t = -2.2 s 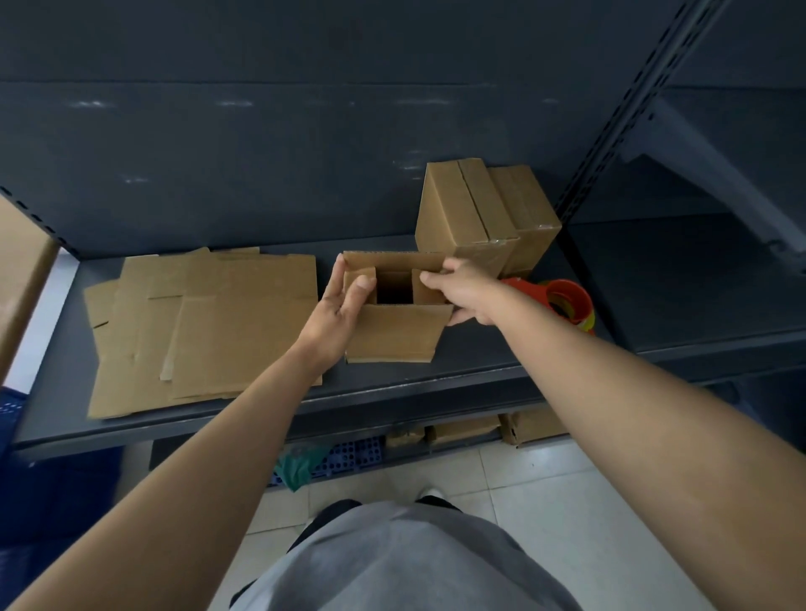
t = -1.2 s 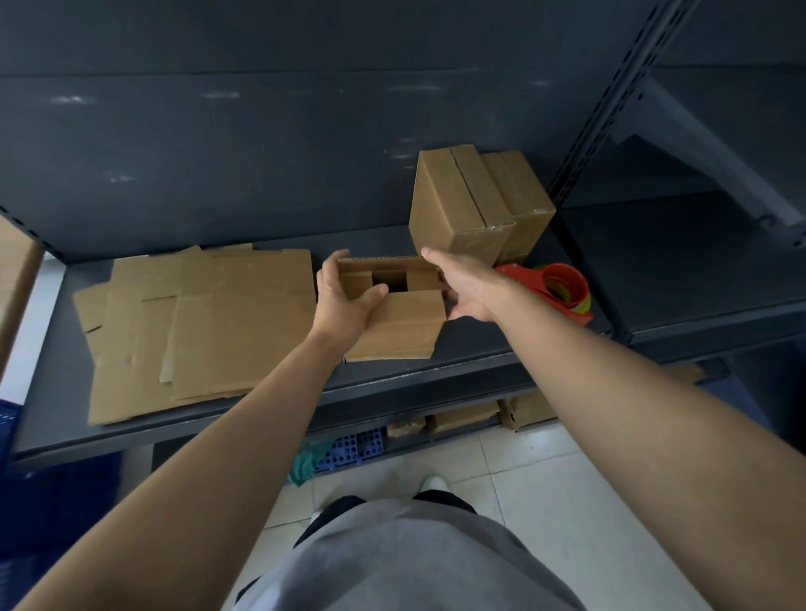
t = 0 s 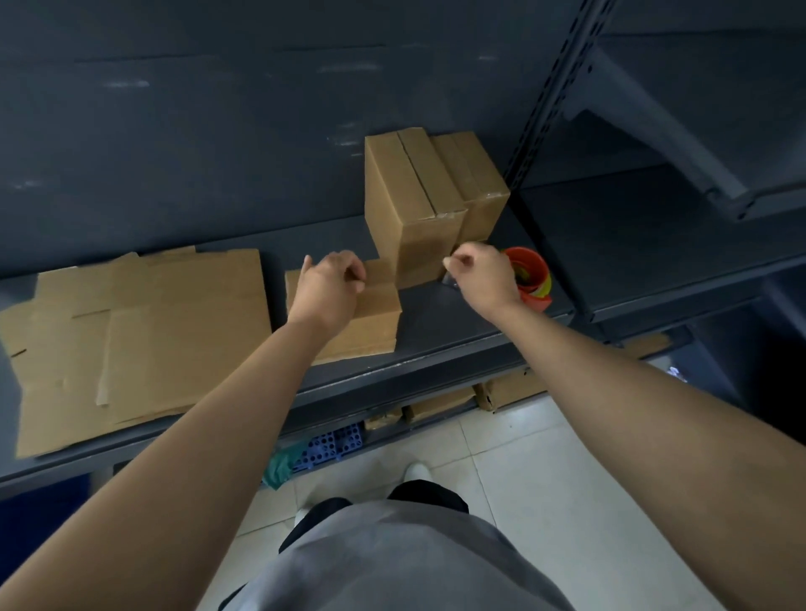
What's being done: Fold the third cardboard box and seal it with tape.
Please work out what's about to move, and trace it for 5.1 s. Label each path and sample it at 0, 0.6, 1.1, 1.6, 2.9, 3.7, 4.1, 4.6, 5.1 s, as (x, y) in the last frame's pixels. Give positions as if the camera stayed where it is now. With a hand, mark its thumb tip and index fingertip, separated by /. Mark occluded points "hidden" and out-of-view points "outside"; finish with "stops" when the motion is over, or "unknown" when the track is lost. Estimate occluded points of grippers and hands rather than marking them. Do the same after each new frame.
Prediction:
small brown cardboard box: (355, 312) (358, 313) (355, 317) (354, 321) (338, 319) (338, 317) (345, 314) stops
red tape dispenser with yellow roll: (524, 277) (501, 277) (511, 299) (431, 272) (370, 238) (376, 252) (388, 247) (381, 245) (377, 247)
left hand: (350, 277)/(360, 276) (347, 279)/(373, 278) (348, 278)/(373, 280) (347, 282)/(366, 280) (321, 242)/(344, 254) (323, 270)/(332, 258) (301, 261)/(326, 257) (287, 257)/(310, 256) (270, 241)/(317, 259)
right hand: (447, 257)/(450, 267) (503, 298)/(509, 286) (512, 308)/(509, 304) (447, 287)/(417, 283) (410, 252)/(390, 267) (402, 251)/(392, 269) (418, 256)/(398, 265) (412, 258)/(392, 266) (402, 261)/(385, 263)

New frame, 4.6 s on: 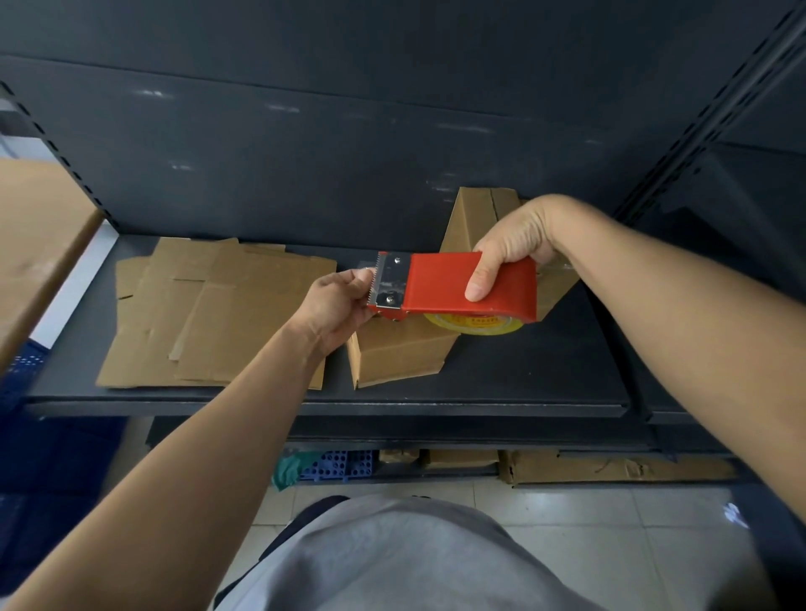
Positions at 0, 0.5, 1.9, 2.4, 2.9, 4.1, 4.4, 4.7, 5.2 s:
small brown cardboard box: (401, 343) (400, 347) (397, 346) (400, 350) (402, 350) (415, 341) (420, 340) (420, 340) (399, 329)
red tape dispenser with yellow roll: (458, 289) (454, 289) hidden hidden (405, 289) (421, 287) (435, 289) (441, 293) (494, 298)
left hand: (364, 276)/(384, 281) (356, 259)/(390, 285) (349, 338)/(360, 314) (346, 352)/(352, 327) (352, 357)/(336, 350) (417, 355)/(369, 296) (413, 358)/(382, 292) (397, 366)/(387, 290) (375, 365)/(379, 298)

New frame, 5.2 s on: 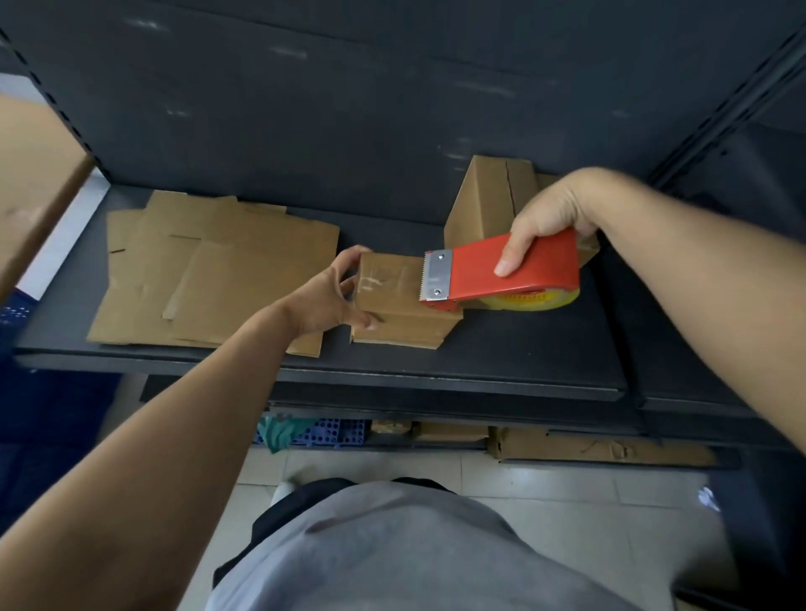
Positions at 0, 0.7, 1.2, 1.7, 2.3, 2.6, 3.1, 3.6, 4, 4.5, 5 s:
small brown cardboard box: (402, 300) (413, 312) (422, 317) (426, 320) (436, 331) (428, 323) (426, 321) (425, 319) (429, 318) (433, 321) (421, 312)
red tape dispenser with yellow roll: (504, 272) (511, 280) (580, 307) (605, 351) (556, 369) (567, 379) (558, 374) (550, 360) (551, 329) (561, 329) (561, 329)
left hand: (375, 335)/(383, 266) (415, 249)/(409, 216) (424, 267)/(420, 241) (425, 272)/(421, 242) (480, 310)/(462, 273) (491, 317)/(468, 276) (488, 300)/(468, 277) (468, 284)/(465, 267) (461, 280)/(467, 262) (423, 270)/(435, 239) (404, 268)/(385, 264)
right hand: (512, 288)/(514, 286) (510, 288)/(510, 290) (599, 315)/(582, 326) (608, 362)/(606, 368) (545, 373)/(554, 378) (560, 393)/(568, 396) (537, 377)/(553, 381) (528, 358)/(557, 349) (541, 345)/(561, 335) (461, 287)/(464, 320) (458, 300)/(459, 311)

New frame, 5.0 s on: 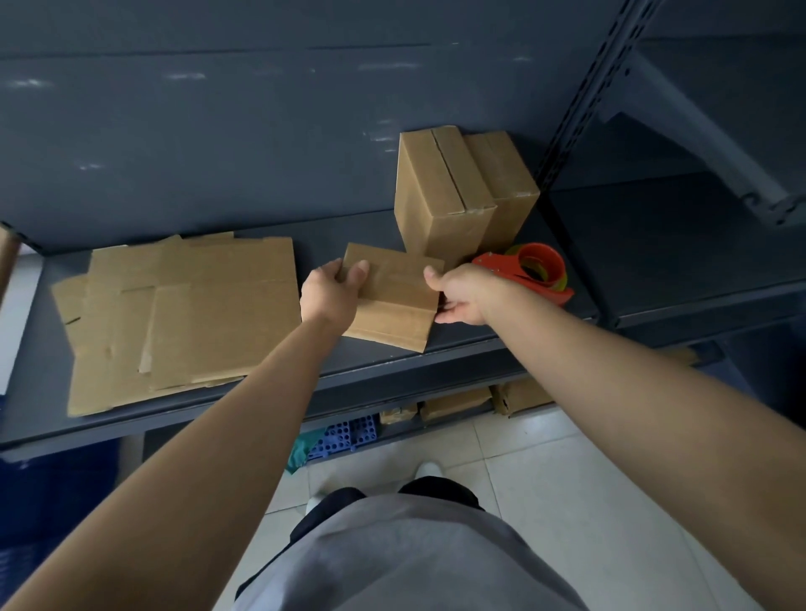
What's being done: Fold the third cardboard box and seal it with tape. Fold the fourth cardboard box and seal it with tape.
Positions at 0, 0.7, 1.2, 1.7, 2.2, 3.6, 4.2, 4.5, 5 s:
small brown cardboard box: (390, 296) (387, 300) (364, 300) (339, 282) (335, 264) (368, 189) stops
medium brown folding cardboard box: (224, 311) (224, 311) (224, 311) (224, 311) (224, 311) (224, 311) (222, 298) (219, 282) (298, 243)
left hand: (362, 259)/(344, 260) (347, 259)/(356, 269) (326, 266)/(325, 267) (320, 264)/(305, 252) (299, 239)/(299, 225) (216, 308)/(201, 284) (200, 339)/(160, 317) (192, 321)/(142, 299) (224, 212)/(161, 207)
right hand: (422, 274)/(427, 285) (430, 273)/(428, 284) (410, 268)/(411, 285) (389, 248)/(391, 271) (377, 234)/(380, 256) (264, 287)/(284, 266) (248, 317)/(284, 276) (251, 283)/(282, 259) (332, 220)/(307, 205)

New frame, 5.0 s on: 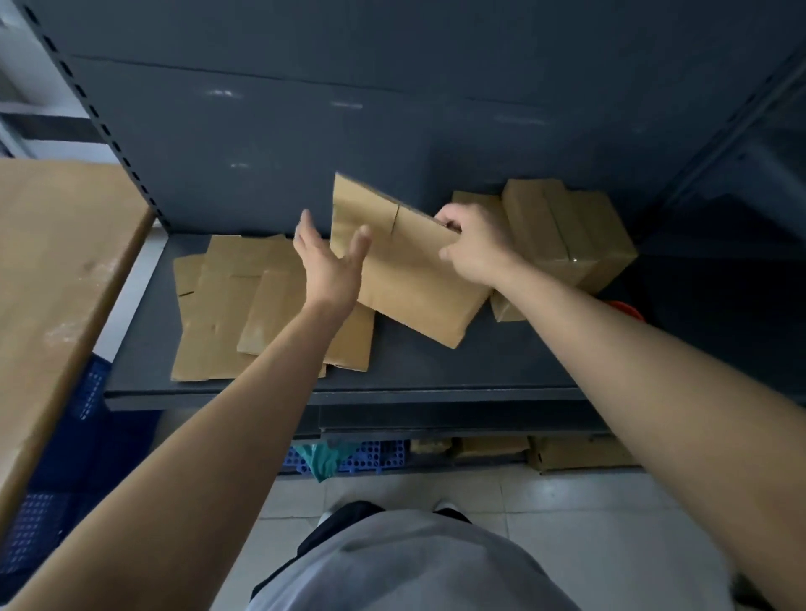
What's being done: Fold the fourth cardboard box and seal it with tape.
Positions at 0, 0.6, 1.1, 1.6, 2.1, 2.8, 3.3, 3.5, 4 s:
medium brown folding cardboard box: (407, 262) (451, 287) (465, 295) (471, 311) (475, 313) (471, 314) (470, 317) stops
left hand: (363, 225)/(306, 211) (421, 234)/(382, 217) (435, 273)/(398, 218) (420, 267)/(407, 242) (440, 255)/(421, 235) (457, 280)/(438, 257) (454, 298)/(431, 261) (455, 291)/(432, 255) (426, 243)/(443, 276)
right hand: (449, 248)/(430, 231) (505, 251)/(509, 273) (520, 238)/(514, 272) (526, 267)/(516, 278) (494, 288)/(517, 273) (496, 294)/(507, 287) (511, 257)/(512, 278) (521, 249)/(514, 281) (512, 274)/(502, 286)

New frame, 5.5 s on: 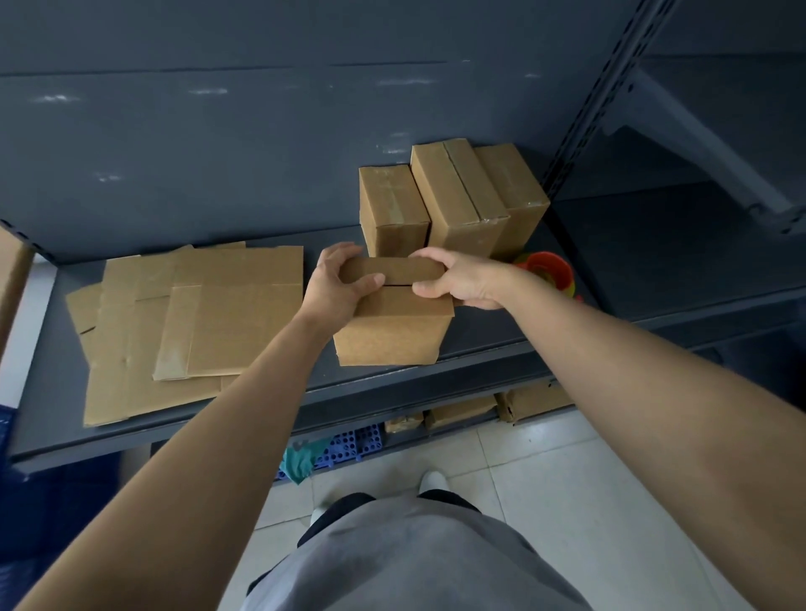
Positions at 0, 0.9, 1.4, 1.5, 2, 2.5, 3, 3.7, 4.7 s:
medium brown folding cardboard box: (394, 310) (403, 306) (409, 301) (410, 302) (403, 306) (397, 314) (385, 313) (380, 313) (378, 317)
red tape dispenser with yellow roll: (545, 275) (530, 288) (530, 286) (538, 293) (548, 302) (479, 252) (456, 244) (432, 242) (377, 251)
left hand: (382, 269)/(365, 242) (410, 258)/(408, 239) (412, 260)/(408, 240) (412, 259)/(408, 239) (402, 263)/(413, 247) (386, 271)/(405, 244) (351, 208)/(395, 245) (357, 243)/(348, 253) (309, 286)/(303, 295)
right hand: (412, 292)/(405, 264) (524, 283)/(530, 282) (529, 311)/(531, 293) (536, 320)/(541, 296) (555, 337)/(514, 322) (508, 268)/(479, 277) (485, 253)/(464, 267) (456, 248)/(450, 265) (378, 246)/(396, 258)

